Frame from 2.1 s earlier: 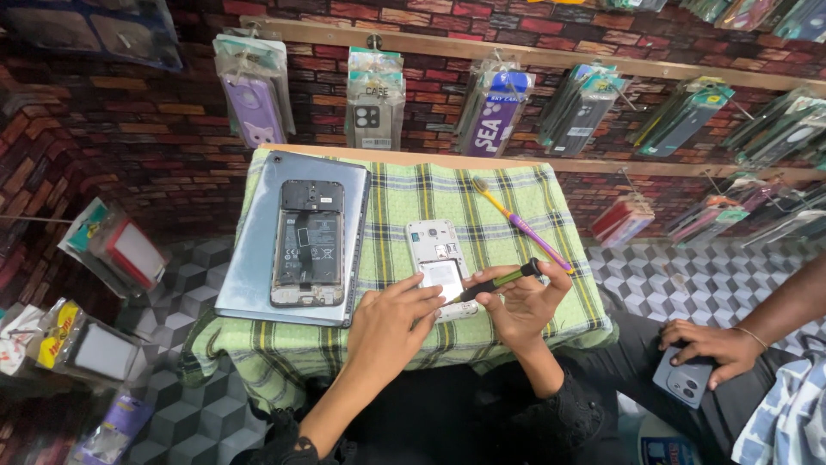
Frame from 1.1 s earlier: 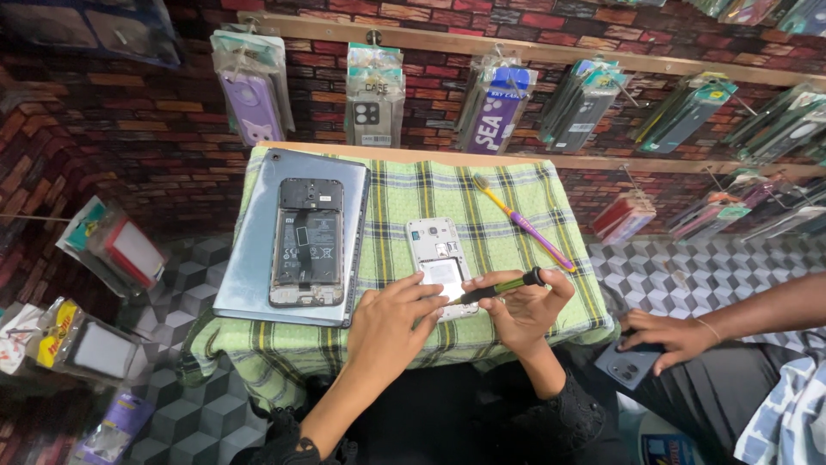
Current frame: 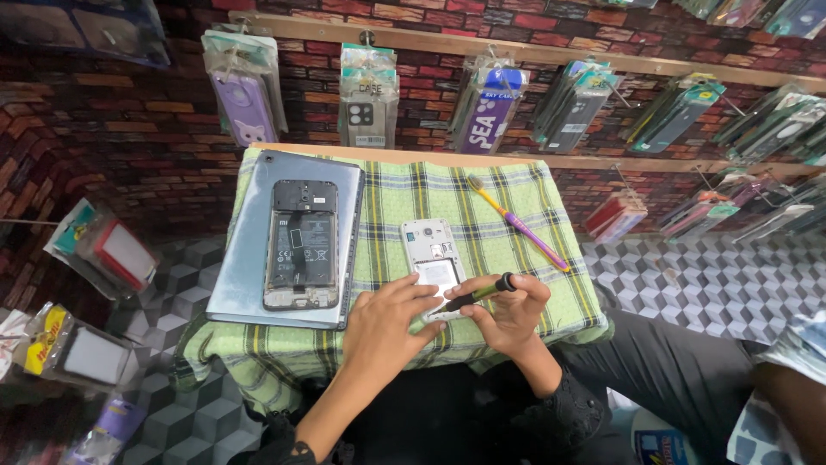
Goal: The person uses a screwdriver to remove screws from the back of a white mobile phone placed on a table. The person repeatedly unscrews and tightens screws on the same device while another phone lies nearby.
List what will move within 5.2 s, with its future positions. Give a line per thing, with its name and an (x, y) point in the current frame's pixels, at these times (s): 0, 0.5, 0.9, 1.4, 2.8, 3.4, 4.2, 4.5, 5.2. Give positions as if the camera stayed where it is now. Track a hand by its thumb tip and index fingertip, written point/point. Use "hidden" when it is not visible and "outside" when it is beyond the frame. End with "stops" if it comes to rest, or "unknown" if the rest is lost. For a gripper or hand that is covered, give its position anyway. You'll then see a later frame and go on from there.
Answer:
black and green precision screwdriver: (474, 296) (454, 288) (444, 285) (452, 277) (457, 280) (452, 290) (549, 242) (545, 245) (541, 253)
right hand: (464, 302)/(506, 275) (441, 308)/(474, 268) (447, 303)/(462, 259) (442, 289)/(472, 242) (453, 298)/(479, 250) (452, 299)/(468, 254) (531, 248)/(590, 221) (528, 250)/(583, 224) (524, 255)/(574, 231)

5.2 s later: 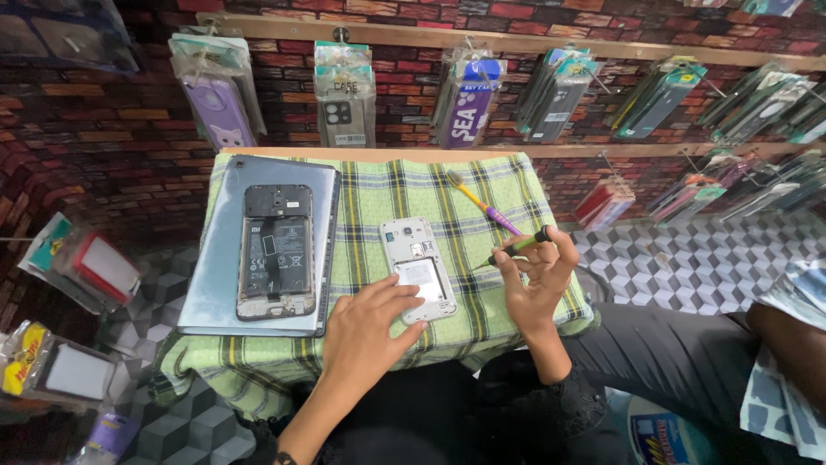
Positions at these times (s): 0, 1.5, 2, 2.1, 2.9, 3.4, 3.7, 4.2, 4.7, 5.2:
black and green precision screwdriver: (514, 249) (472, 300) (469, 302) (469, 302) (482, 212) (433, 200) (428, 205) (426, 206) (430, 210) (426, 201)
left hand: (423, 325)/(417, 306) (418, 327)/(416, 320) (418, 329)/(416, 323) (417, 330)/(415, 324) (418, 324)/(411, 302) (414, 328)/(407, 311) stops
right hand: (498, 251)/(546, 226) (455, 309)/(508, 278) (453, 311)/(503, 281) (452, 312)/(504, 282) (467, 224)/(520, 183) (424, 215)/(453, 168) (421, 216)/(446, 172) (418, 216)/(441, 173) (422, 209)/(448, 172) (432, 210)/(446, 171)

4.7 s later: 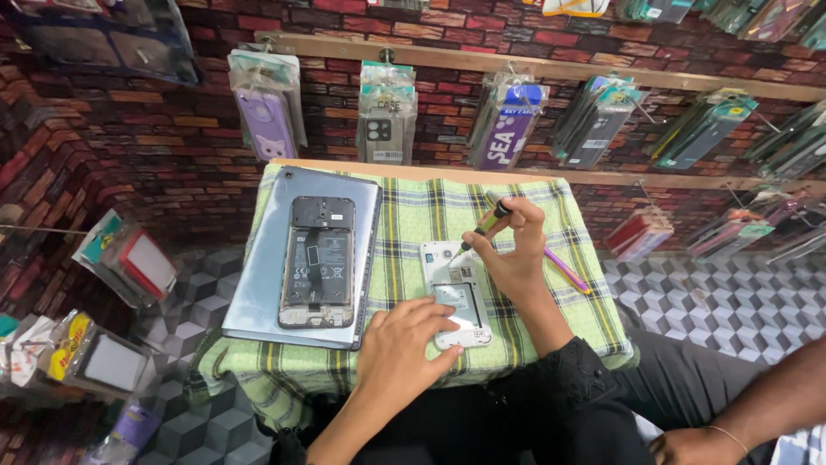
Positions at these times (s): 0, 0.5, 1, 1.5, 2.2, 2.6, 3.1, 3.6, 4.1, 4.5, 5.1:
black and green precision screwdriver: (479, 232) (475, 223) (486, 226) (484, 225) (484, 228) (491, 229) (489, 225) (486, 229) (489, 234) (574, 246) (549, 252)
right hand: (470, 231)/(501, 197) (480, 233)/(499, 196) (478, 226)/(508, 192) (483, 232)/(509, 192) (483, 239)/(512, 198) (481, 234)/(515, 197) (483, 233)/(517, 191) (472, 242)/(512, 194) (469, 239)/(518, 199) (553, 245)/(621, 219) (530, 252)/(583, 224)

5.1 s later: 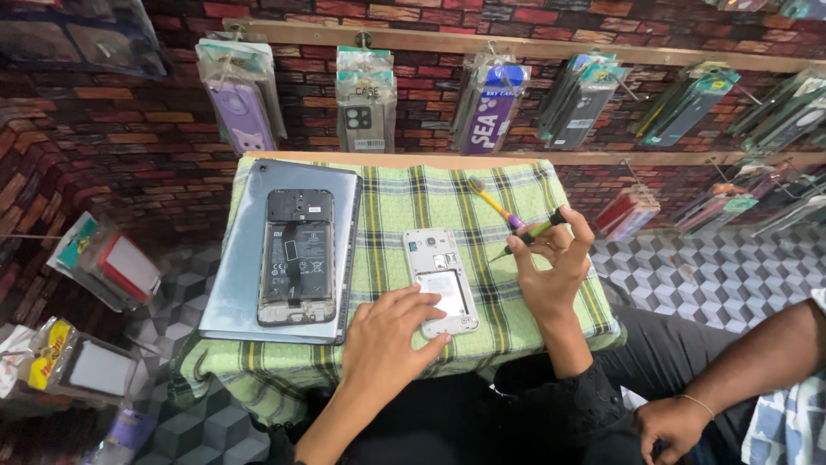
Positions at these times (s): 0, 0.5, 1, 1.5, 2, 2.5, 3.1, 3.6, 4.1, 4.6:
black and green precision screwdriver: (529, 235) (513, 260) (483, 274) (482, 288) (505, 219) (451, 230) (431, 241) (420, 241) (426, 239) (428, 247)
left hand: (445, 338)/(437, 322) (449, 338)/(440, 294) (433, 322)/(430, 320) (438, 323)/(433, 303) (431, 320)/(430, 297) (431, 324)/(382, 253) (431, 323)/(381, 256) (431, 324)/(383, 259) (428, 325)/(385, 259) (435, 324)/(392, 264)
right hand: (510, 236)/(561, 205) (499, 264)/(559, 220) (468, 282)/(527, 236) (467, 296)/(524, 257) (487, 227)/(544, 190) (443, 240)/(484, 194) (422, 250)/(448, 208) (417, 246)/(439, 207) (428, 247)/(448, 214) (435, 259)/(450, 232)

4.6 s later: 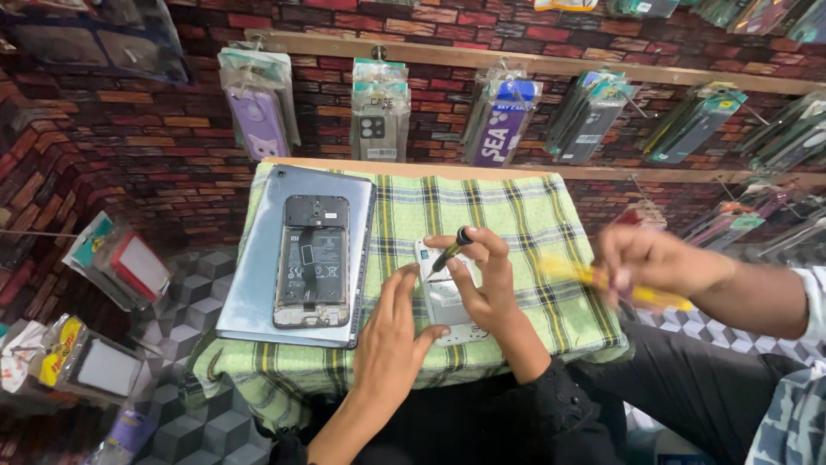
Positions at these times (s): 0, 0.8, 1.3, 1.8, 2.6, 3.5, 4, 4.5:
black and green precision screwdriver: (447, 254) (452, 255) (457, 253) (464, 249) (455, 249) (454, 244) (443, 240) (443, 244)
left hand: (450, 330)/(409, 271) outside/(582, 427) unknown
right hand: (452, 266)/(470, 240) (458, 269)/(475, 242) (448, 257)/(478, 223) (447, 252)/(485, 215) (447, 259)/(483, 221) (446, 254)/(480, 215) (445, 250)/(458, 202) (448, 252)/(463, 215)

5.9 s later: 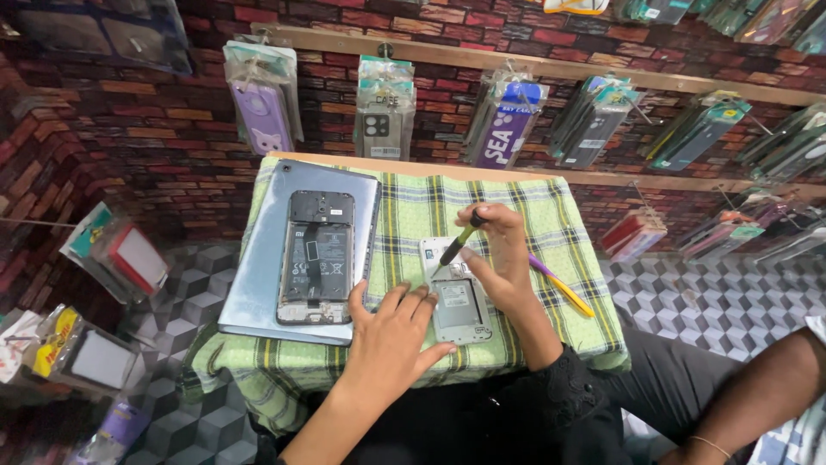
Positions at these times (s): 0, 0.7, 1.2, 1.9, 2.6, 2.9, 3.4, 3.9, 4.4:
black and green precision screwdriver: (456, 245) (458, 247) (466, 244) (483, 291) (475, 321) (468, 325) (462, 316) (472, 303) (474, 305)
right hand: (463, 253)/(481, 214) (463, 250)/(483, 215) (465, 251)/(492, 216) (485, 301)/(522, 256) (474, 332)/(502, 308) (466, 336)/(488, 310) (473, 328)/(489, 294) (471, 313)/(501, 271) (480, 314)/(499, 271)

